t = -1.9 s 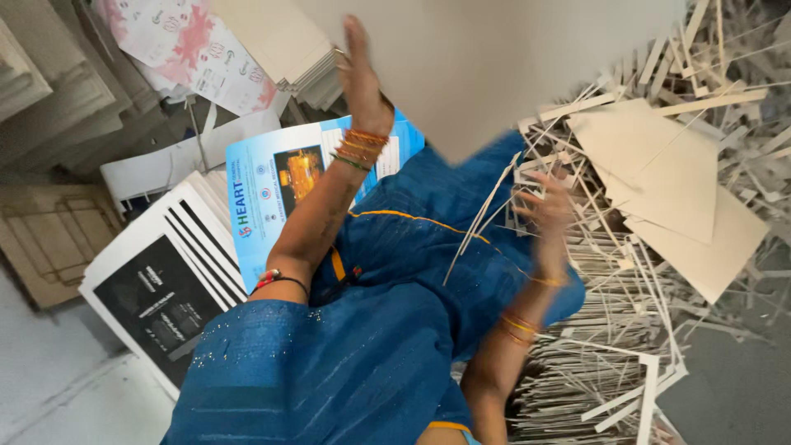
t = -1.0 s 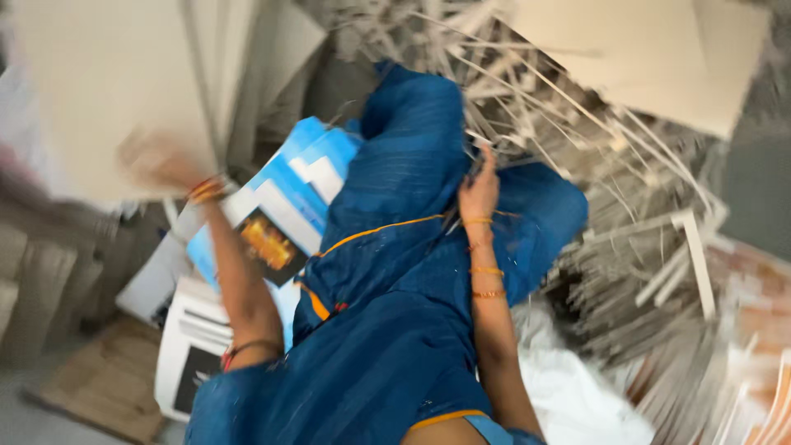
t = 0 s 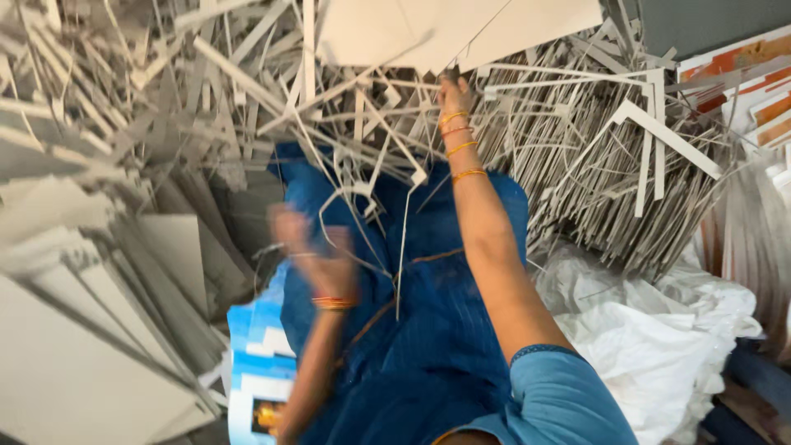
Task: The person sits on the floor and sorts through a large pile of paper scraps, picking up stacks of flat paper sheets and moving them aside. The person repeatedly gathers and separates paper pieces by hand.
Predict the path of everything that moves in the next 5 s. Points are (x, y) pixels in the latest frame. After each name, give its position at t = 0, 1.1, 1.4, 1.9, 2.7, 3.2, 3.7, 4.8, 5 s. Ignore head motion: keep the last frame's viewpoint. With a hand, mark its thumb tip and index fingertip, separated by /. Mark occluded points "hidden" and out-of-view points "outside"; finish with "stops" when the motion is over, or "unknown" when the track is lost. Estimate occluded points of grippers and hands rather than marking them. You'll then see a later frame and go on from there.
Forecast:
bunch of beige cardboard sheets: (451, 27) (706, 102) (594, 245) (570, 230) (509, 186) (542, 194) (510, 177) (517, 159) (519, 95)
left hand: (329, 235)/(294, 223) (365, 134)/(350, 121) (392, 150)/(350, 86) (387, 139)/(408, 132) (387, 150)/(383, 136) (375, 152)/(374, 140) (342, 155)/(344, 143) (424, 138)/(407, 117) (386, 118)/(384, 124)
right hand: (440, 58)/(461, 53) (764, 114)/outside (689, 176)/(736, 136) (689, 157)/(718, 120) (657, 168)/(675, 167) (692, 174)/(693, 172) (642, 185)/(642, 177) (588, 153)/(603, 137) (628, 86)/(640, 66)

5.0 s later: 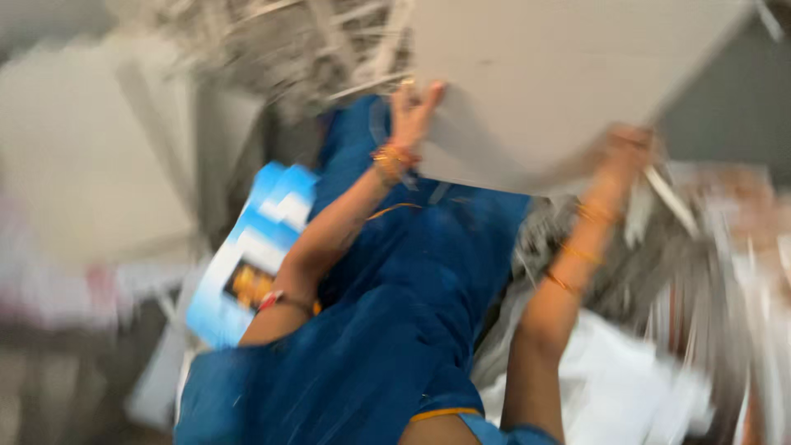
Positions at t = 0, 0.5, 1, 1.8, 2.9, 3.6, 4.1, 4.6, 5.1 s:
bunch of beige cardboard sheets: (556, 80) (97, 190) (134, 200) hidden hidden hidden hidden hidden hidden
thick stack of untrimmed cardboard sheets: hidden hidden hidden hidden (607, 286) (622, 276) (633, 268) (576, 259) (530, 215)
left hand: (441, 85)/(436, 95) (147, 138)/(155, 121) (177, 168)/(184, 150) (358, 137)/(362, 136) (454, 211)/(455, 209) (450, 206)/(450, 204) (460, 212)/(461, 208) (527, 225)/(527, 221) (498, 193)/(490, 193)
right hand: (634, 128)/(645, 126) (531, 118)/(526, 113) (491, 159)/(488, 154) (551, 229)/(564, 227) (580, 265)/(630, 255) unknown

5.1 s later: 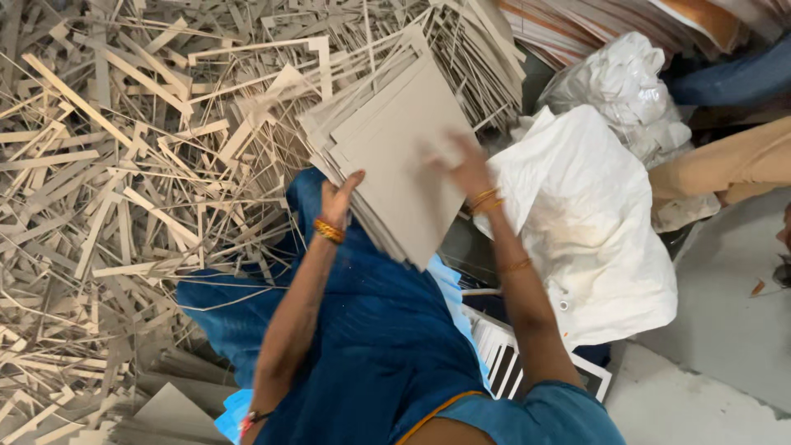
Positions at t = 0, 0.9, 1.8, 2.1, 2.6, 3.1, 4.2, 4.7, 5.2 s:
thick stack of untrimmed cardboard sheets: (393, 151) (330, 186) (306, 127) (295, 101) (299, 99) (275, 104) (251, 112) (289, 121) (282, 111)
left hand: (360, 173)/(359, 177) (224, 235)/(199, 227) (271, 196)/(233, 186) (267, 134)/(189, 105) (264, 129)/(226, 112) (245, 126)/(207, 113) (253, 153)/(223, 144) (249, 83)/(260, 64) outside
right hand: (422, 164)/(429, 150) (475, 107)/(449, 90) unknown

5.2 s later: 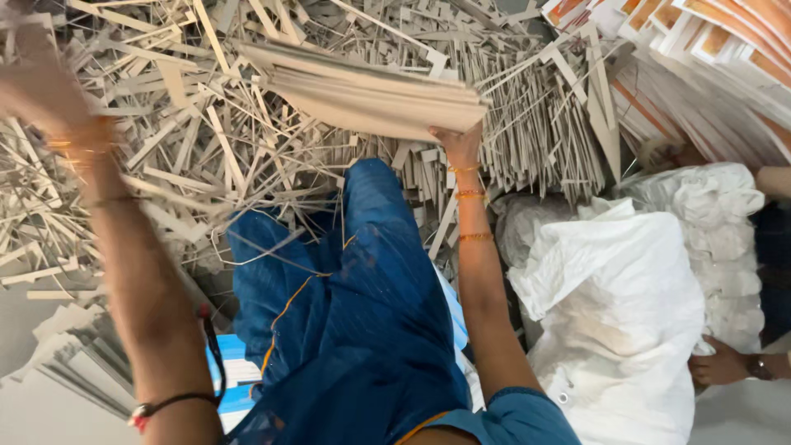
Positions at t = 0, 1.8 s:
thick stack of untrimmed cardboard sheets: (368, 94) (361, 126)
right hand: (424, 120)/(442, 102) (416, 157)/(433, 131)

